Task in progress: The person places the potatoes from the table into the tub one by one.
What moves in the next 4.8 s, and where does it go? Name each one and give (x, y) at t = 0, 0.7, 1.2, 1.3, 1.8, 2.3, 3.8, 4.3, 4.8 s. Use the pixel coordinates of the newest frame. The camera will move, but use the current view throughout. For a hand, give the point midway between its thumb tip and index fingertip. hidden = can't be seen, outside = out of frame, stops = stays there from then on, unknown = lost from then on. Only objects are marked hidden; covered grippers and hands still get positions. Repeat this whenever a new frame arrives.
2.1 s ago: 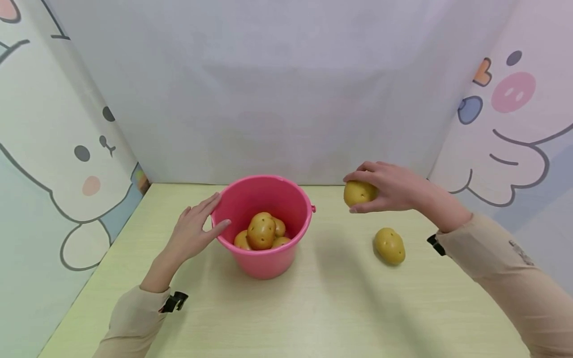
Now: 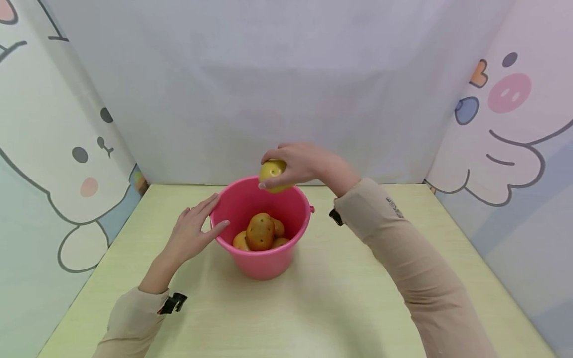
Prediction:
yellow potato: (275, 176) (258, 177) (252, 185) (252, 186) (254, 216) stops
right hand: (263, 178) (246, 179) (238, 186) (238, 188) (240, 185) (251, 181) (309, 205) (322, 211) (329, 218)

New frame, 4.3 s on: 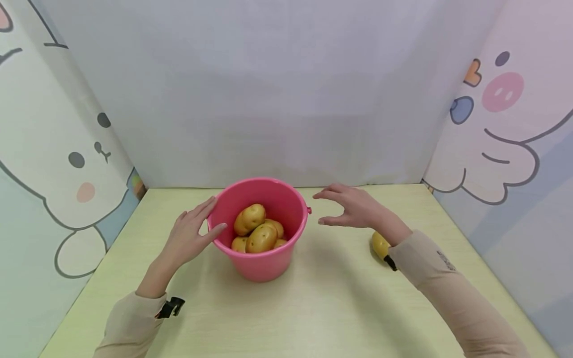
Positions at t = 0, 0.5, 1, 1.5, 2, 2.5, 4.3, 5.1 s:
right hand: (318, 212) (326, 219) (333, 231) (343, 241) (357, 248) (368, 250) (380, 248) (381, 249)

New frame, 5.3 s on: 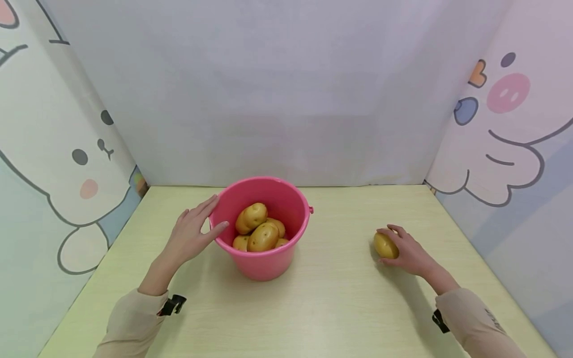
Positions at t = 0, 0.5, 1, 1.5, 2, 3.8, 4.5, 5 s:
yellow potato: (387, 246) (387, 247) (385, 247) (382, 247) (378, 247) (367, 211) (355, 190) (343, 183)
right hand: (383, 249) (383, 250) (380, 252) (378, 253) (373, 254) (360, 220) (348, 199) (335, 191)

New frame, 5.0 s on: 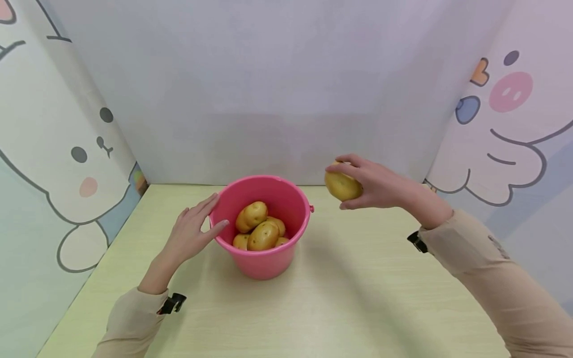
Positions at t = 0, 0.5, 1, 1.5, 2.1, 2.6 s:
yellow potato: (344, 183) (324, 178) (309, 179) (295, 179) (276, 180) (260, 178)
right hand: (336, 191) (316, 186) (301, 185) (286, 186) (266, 187) (251, 183)

